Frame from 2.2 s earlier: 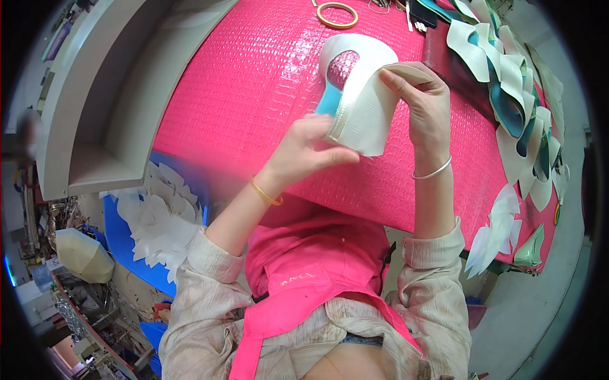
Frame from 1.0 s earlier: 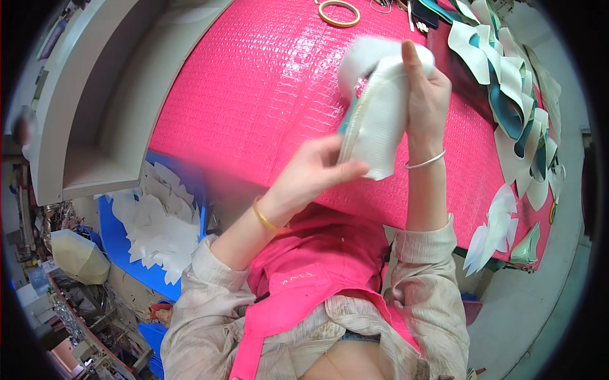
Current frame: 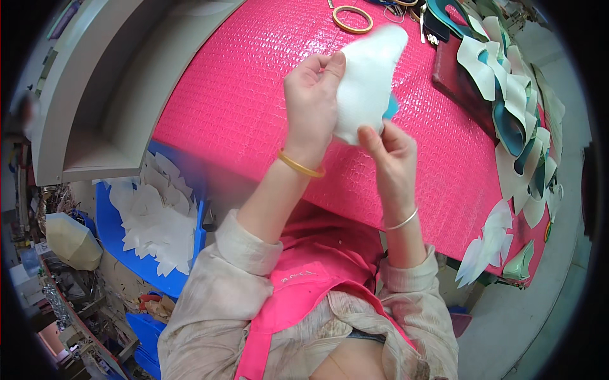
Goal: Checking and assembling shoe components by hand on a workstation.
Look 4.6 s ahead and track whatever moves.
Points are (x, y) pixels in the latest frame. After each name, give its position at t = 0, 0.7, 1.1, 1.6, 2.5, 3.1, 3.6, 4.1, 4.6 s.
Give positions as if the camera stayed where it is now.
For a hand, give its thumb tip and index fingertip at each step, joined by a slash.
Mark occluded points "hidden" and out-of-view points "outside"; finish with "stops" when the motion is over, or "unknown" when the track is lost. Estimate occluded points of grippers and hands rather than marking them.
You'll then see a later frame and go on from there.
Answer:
mint green shoe upper with teal lining: (367, 85) (371, 95) (376, 106) (328, 118) (397, 75) (406, 83) (395, 102) (399, 96) (403, 91)
left hand: (336, 52)/(346, 67) (398, 162)/(394, 154) (366, 132)/(371, 126) (308, 84)/(284, 76) (301, 37)/(380, 27) (399, 135)/(415, 120) (363, 125)/(396, 107) (379, 145)/(392, 108) (395, 144)/(378, 91)
right hand: (359, 128)/(356, 136) (419, 100)/(392, 112) (380, 139)/(366, 109) (345, 119)/(350, 92) (400, 105)/(443, 80) (470, 60)/(448, 61) (428, 39)/(423, 54) (431, 28)/(423, 31) (437, 26)/(426, 27)

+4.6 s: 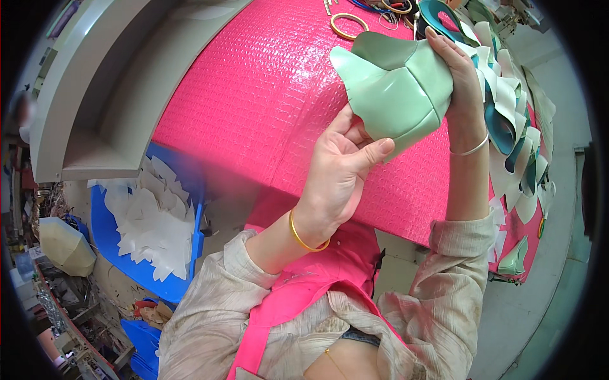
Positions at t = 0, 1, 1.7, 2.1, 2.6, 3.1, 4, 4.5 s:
mint green shoe upper with teal lining: (398, 93) (359, 142) (368, 142) (376, 92) (339, 123) (338, 121) (342, 125) (346, 123)
left hand: (392, 141)/(375, 94) (308, 184)/(290, 145) (368, 182)/(374, 175) (368, 141)/(367, 139) (353, 160)/(348, 153) (357, 148)/(343, 140) (368, 179)/(376, 160) (386, 172)/(394, 157)
right hand: (430, 33)/(419, 33) (411, 154)/(414, 145) (412, 182)/(412, 182) (404, 144)/(396, 132) (383, 155)/(383, 152) (372, 152)/(380, 140) (388, 144)/(385, 133) (397, 140)/(394, 131)

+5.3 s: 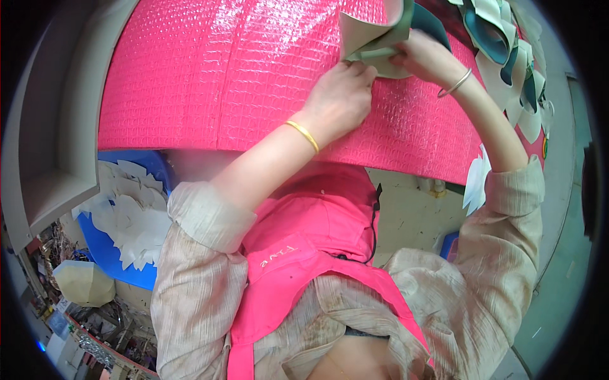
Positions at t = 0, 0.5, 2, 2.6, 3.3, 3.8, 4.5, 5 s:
mint green shoe upper with teal lining: (388, 36) (380, 40) (350, 50) (353, 47) (369, 55) (372, 56) (366, 57) (379, 60)
left hand: (366, 94)/(365, 87) (378, 97)/(381, 77) (313, 117)/(317, 109) (327, 118)/(344, 100) (339, 118)/(356, 97) (344, 125)/(352, 107) (368, 125)/(376, 100) (384, 120)/(390, 95)
right hand: (392, 55)/(387, 46) (394, 62)/(388, 49) (353, 83)/(348, 70) (358, 86)/(354, 73) (370, 85)/(361, 72) (377, 92)/(363, 68) (381, 85)/(370, 71) (396, 77)/(383, 62)

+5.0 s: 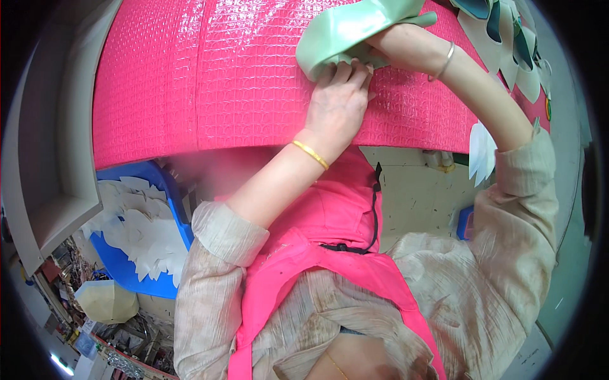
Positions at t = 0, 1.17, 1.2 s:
mint green shoe upper with teal lining: (354, 34) (346, 20) (345, 18)
left hand: (370, 95)/(372, 68) (288, 74)/(288, 59) (288, 71)/(288, 60)
right hand: (377, 49)/(360, 36) (312, 84)/(305, 44) (312, 78)/(305, 41)

